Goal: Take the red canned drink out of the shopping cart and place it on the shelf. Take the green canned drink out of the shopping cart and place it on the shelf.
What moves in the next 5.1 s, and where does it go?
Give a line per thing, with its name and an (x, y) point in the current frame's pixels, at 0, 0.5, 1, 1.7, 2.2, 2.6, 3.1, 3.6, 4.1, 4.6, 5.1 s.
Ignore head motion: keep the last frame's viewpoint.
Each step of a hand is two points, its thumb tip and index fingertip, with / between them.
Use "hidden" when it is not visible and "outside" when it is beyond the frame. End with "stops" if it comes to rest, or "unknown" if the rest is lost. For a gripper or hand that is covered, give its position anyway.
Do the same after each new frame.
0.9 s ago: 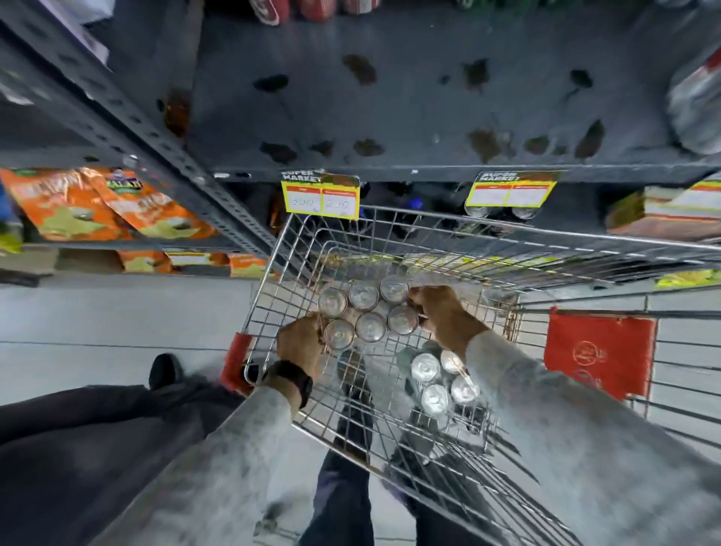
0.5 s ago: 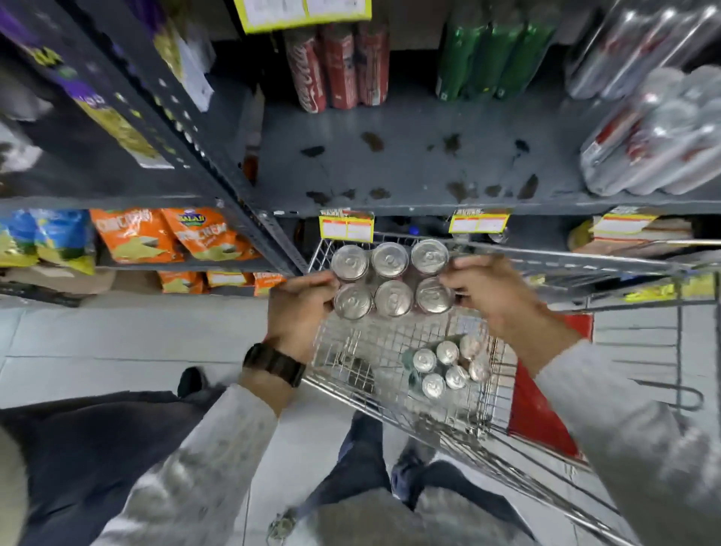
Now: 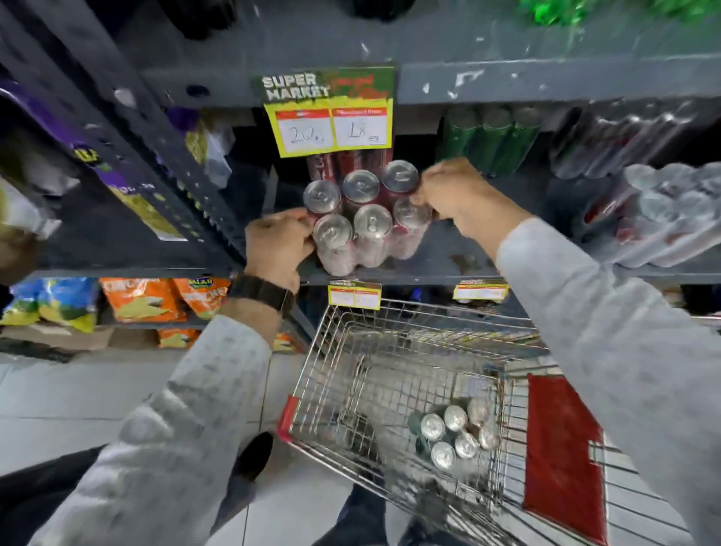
six-pack of red Coca-Cola cans: (367, 218) (356, 214) (345, 215) stops
six-pack of green cans: (455, 435) (455, 435) (455, 435) (459, 431) (500, 394) (549, 239) (511, 208) (514, 210) (518, 214) stops
left hand: (309, 226)/(313, 214) (309, 220)/(315, 213) (391, 385)/(399, 381) (417, 417)/(429, 428) (435, 396)/(447, 385) (484, 251)/(498, 242) (468, 215)/(472, 202) (472, 209)/(469, 213) (471, 210)/(467, 216) stops
right hand: (415, 202)/(415, 196) (397, 190)/(397, 187) (486, 364)/(474, 359) (487, 414)/(483, 415) (550, 401)/(544, 393) (606, 223)/(599, 221) (553, 184)/(552, 188) (562, 192)/(545, 191) (569, 196)/(555, 194) (568, 197)/(553, 196) (572, 194)/(560, 192)

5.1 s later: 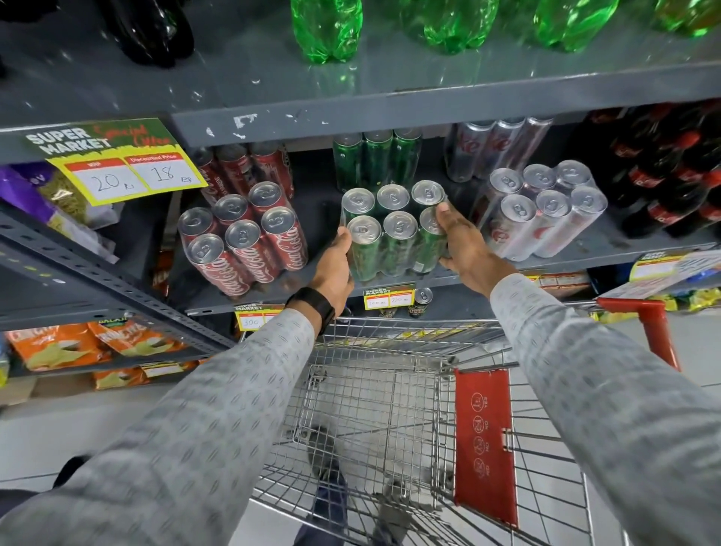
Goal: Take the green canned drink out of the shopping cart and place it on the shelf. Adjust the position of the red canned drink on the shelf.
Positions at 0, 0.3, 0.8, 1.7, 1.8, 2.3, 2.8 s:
six-pack of red Coca-Cola cans: (243, 239) (243, 239) (255, 239) stops
left hand: (347, 226)/(353, 232) (276, 231)/(276, 212) (196, 249)/(213, 243) (186, 252)/(209, 249) (186, 251)/(209, 249) (184, 248)/(206, 250) (181, 245)/(208, 246)
right hand: (440, 203)/(438, 200) (401, 166)/(414, 144) (276, 214)/(269, 225) (272, 232)/(270, 240) (272, 232)/(271, 239) (269, 231)/(276, 233) (269, 229)/(284, 230)

